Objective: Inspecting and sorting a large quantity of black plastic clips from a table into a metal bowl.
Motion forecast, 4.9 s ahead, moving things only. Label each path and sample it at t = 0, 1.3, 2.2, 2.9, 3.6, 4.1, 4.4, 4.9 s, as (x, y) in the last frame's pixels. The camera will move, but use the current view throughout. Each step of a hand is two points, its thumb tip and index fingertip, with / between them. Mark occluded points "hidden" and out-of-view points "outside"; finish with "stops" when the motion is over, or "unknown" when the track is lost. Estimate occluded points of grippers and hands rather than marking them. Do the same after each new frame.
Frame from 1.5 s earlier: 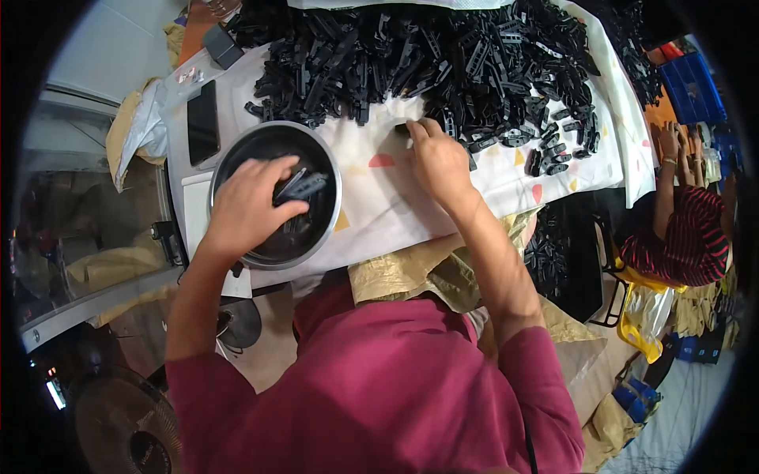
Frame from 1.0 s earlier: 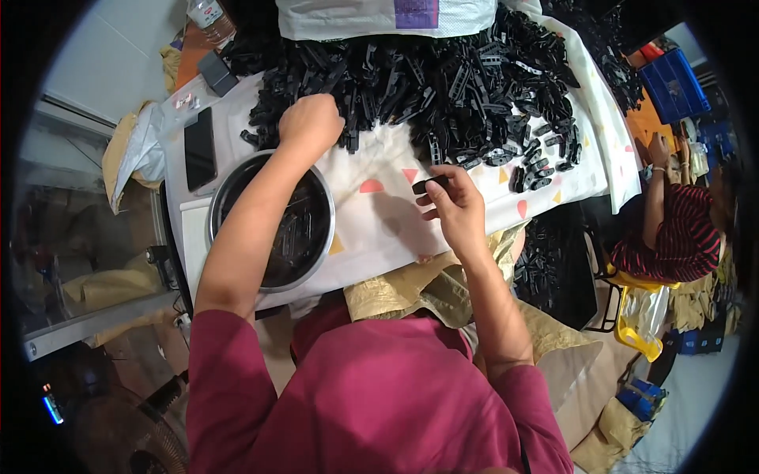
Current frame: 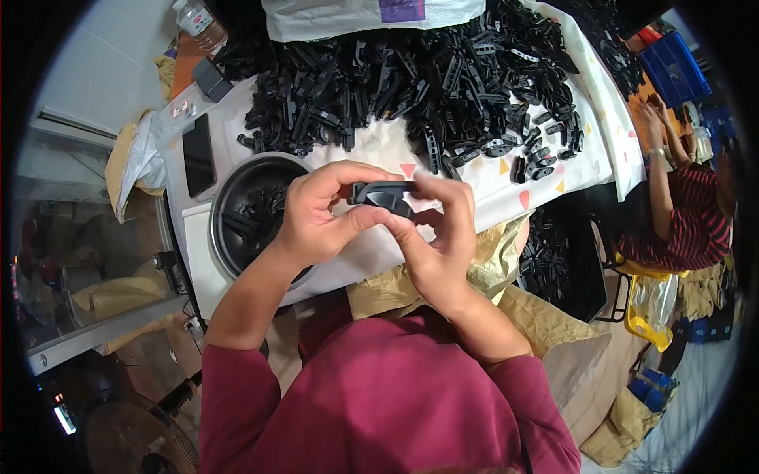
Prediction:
short black clip piece: hidden hidden (475, 170) (422, 150) (394, 195) (379, 190) hidden hidden
long black clip piece: hidden hidden hidden (395, 123) (395, 183) (376, 177) hidden hidden
left hand: (386, 215)/(382, 179) (428, 203)/(436, 174) (350, 119)/(343, 116) (394, 139)/(385, 126) (401, 222)/(399, 169) (365, 185)/(366, 148) (379, 102)/(373, 94) (378, 113)/(371, 109)
right hand: (399, 213)/(420, 183) (442, 208)/(452, 191) (483, 175)/(483, 163) (441, 162)/(440, 147) (404, 215)/(421, 193) (386, 211)/(405, 178) (437, 159)/(439, 135) (434, 145)/(439, 134)

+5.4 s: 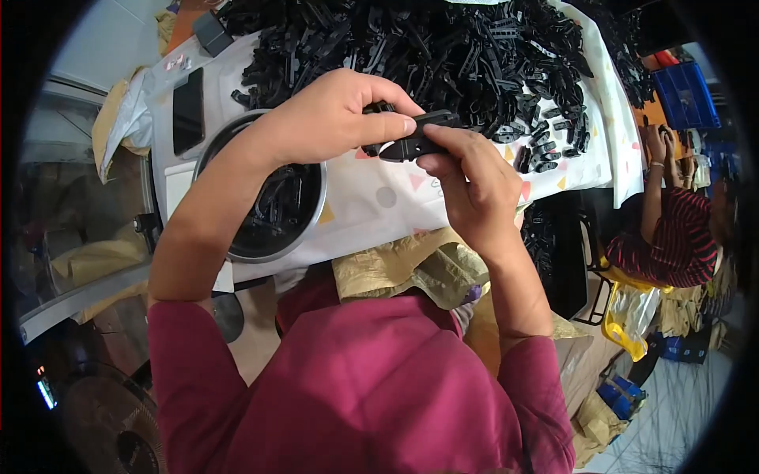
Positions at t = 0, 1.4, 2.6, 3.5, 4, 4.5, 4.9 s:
short black clip piece: hidden (445, 146) (413, 162) hidden hidden hidden hidden
short black clip piece: hidden hidden hidden (430, 141) (427, 122) (431, 146) (446, 142)
long black clip piece: hidden hidden hidden hidden (401, 103) (433, 116) (444, 128)
left hand: (406, 127)/(414, 120) (410, 88)/(403, 90) (401, 175)/(397, 132) (421, 96)/(404, 73) (407, 112)/(413, 103) (409, 94)/(428, 104) (422, 115)/(436, 118)
right hand: (431, 153)/(429, 124) (447, 134)/(454, 128) (411, 186)/(432, 162) (429, 152)/(440, 138) (438, 142)/(448, 120) (444, 159)/(452, 138) (455, 154)/(475, 147)

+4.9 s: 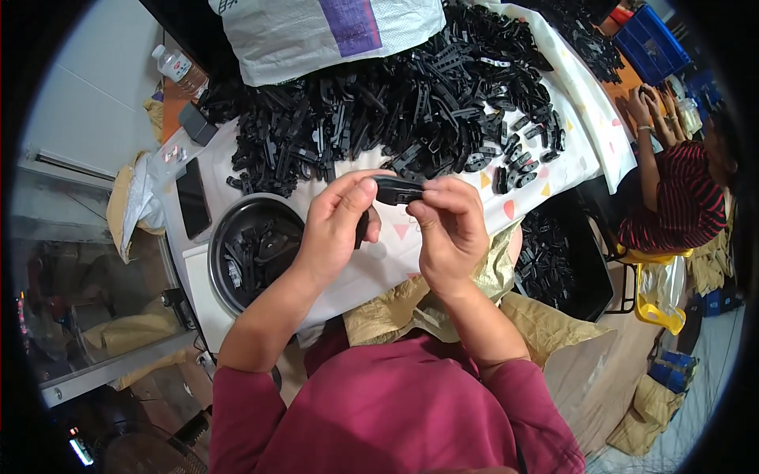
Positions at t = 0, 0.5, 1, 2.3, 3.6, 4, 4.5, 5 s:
short black clip piece: (400, 196) (388, 213) (326, 251) hidden hidden hidden hidden hidden
long black clip piece: (395, 184) (382, 200) (322, 241) hidden hidden hidden hidden hidden
short black clip piece: hidden hidden hidden hidden (412, 177) (421, 176) (395, 204) (383, 213)
long black clip piece: hidden hidden hidden hidden hidden (356, 141) (366, 169) (372, 192)
left hand: (369, 180)/(390, 174) (375, 232)/(375, 188) (313, 258)/(314, 225) (346, 186)/(349, 170) (357, 147)/(360, 139) (367, 156)/(357, 135) (358, 149)/(366, 146) (342, 212)/(362, 183)
right hand: (411, 204)/(424, 194) (394, 226)/(412, 207) (334, 265)/(349, 227) (388, 205)/(389, 170) (415, 194)/(419, 175) (422, 189)/(423, 180) (410, 208)/(418, 184) (398, 224)/(405, 205)

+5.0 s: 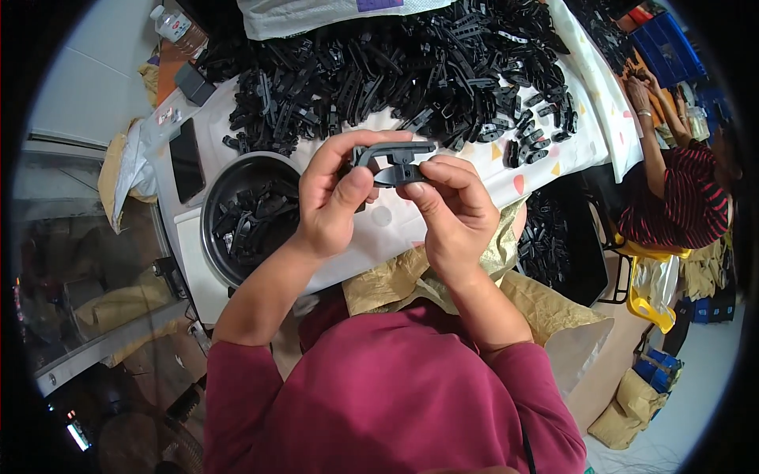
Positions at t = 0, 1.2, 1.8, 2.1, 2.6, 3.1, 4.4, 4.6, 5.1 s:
short black clip piece: hidden (450, 151) (431, 157) (436, 166) (426, 181) (426, 185) hidden hidden hidden
long black clip piece: hidden hidden (398, 136) (390, 165) (401, 166) (419, 162) hidden hidden hidden
short black clip piece: hidden hidden hidden hidden hidden hidden (457, 149) (467, 165) (400, 182)
left hand: (358, 169)/(381, 140) (411, 124)/(407, 116) (418, 159)/(408, 131) (409, 176)/(414, 150) (390, 166)/(402, 144) (359, 170)/(397, 157) (359, 130)/(349, 122) (360, 108)/(350, 106) (399, 164)/(409, 150)
right hand: (414, 188)/(423, 168) (439, 162)/(454, 153) (452, 147)/(448, 151) (459, 163)/(448, 161) (435, 191)/(436, 177) (444, 196)/(442, 177) (451, 159)/(460, 136) (475, 162)/(478, 150) (414, 188)/(423, 174)

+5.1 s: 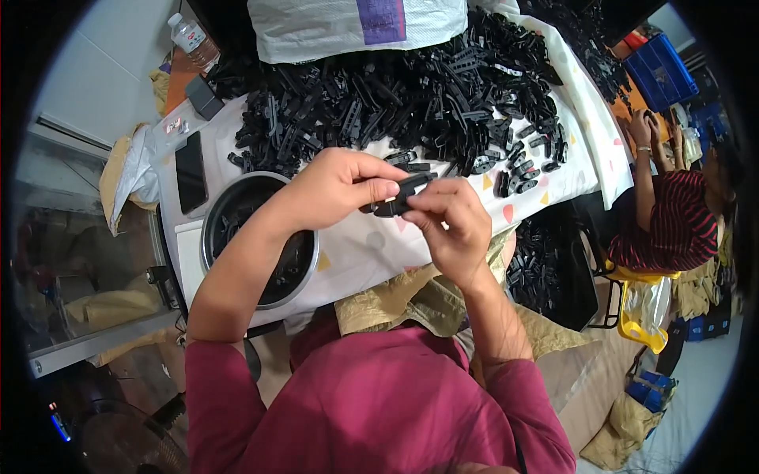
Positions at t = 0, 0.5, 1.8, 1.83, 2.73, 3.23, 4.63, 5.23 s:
long black clip piece: (403, 185) (385, 211) hidden hidden hidden hidden hidden hidden
long black clip piece: hidden hidden (394, 173) (393, 173) (325, 166) hidden hidden hidden
short black clip piece: hidden hidden hidden hidden (395, 156) (409, 168) (413, 190) (404, 220)
long black clip piece: hidden hidden hidden hidden hidden hidden (381, 167) (386, 202)
left hand: (395, 190)/(404, 177) (373, 233)/(382, 201) (389, 182)/(385, 175) (390, 182)/(386, 175) (346, 185)/(345, 152) (375, 127)/(364, 117) (405, 162)/(392, 143) (375, 239)/(378, 189)
right hand: (408, 214)/(417, 201) (393, 228)/(401, 204) (405, 206)/(408, 196) (405, 207)/(409, 197) (401, 187)/(407, 161) (418, 184)/(419, 180) (440, 192)/(424, 185) (438, 212)/(425, 208)

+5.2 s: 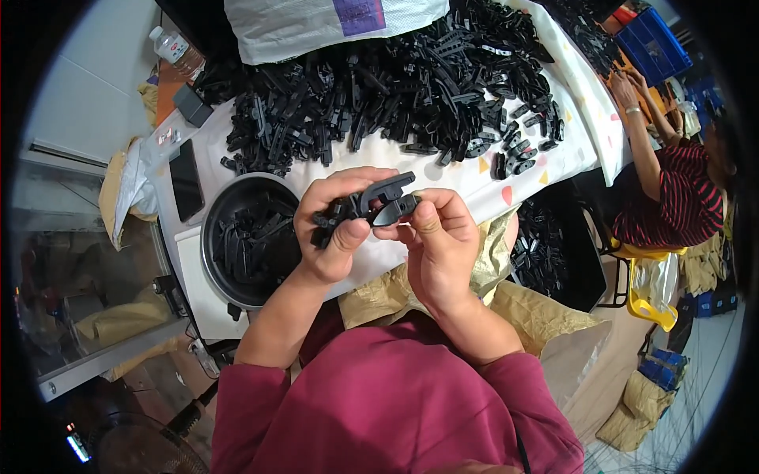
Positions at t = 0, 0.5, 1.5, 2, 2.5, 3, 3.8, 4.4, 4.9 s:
short black clip piece: (395, 211) (373, 206) hidden hidden hidden hidden hidden hidden hidden
short black clip piece: (419, 149) (419, 149) (407, 172) (399, 182) (383, 211) (383, 209) hidden hidden hidden
long black clip piece: hidden hidden hidden (387, 172) (378, 198) (375, 197) hidden hidden hidden
short black clip piece: hidden hidden hidden hidden hidden hidden hidden (389, 173) (390, 206)
long black clip piece: hidden hidden hidden hidden hidden hidden hidden (374, 157) (377, 191)
left hand: (364, 232)/(366, 181) (352, 218)/(350, 175) (365, 137)/(357, 121) (376, 190)/(392, 161) (356, 217)/(383, 177) (371, 218)/(378, 184) (382, 139)/(366, 138) (372, 164)/(363, 150) (368, 202)/(361, 176)
right hand: (430, 200)/(416, 196) (386, 224)/(401, 192) (420, 171)/(419, 155) (410, 195)/(413, 170) (399, 224)/(402, 200) (390, 219)/(406, 194) (437, 169)/(445, 153) (402, 191)/(403, 181) (405, 218)/(417, 208)

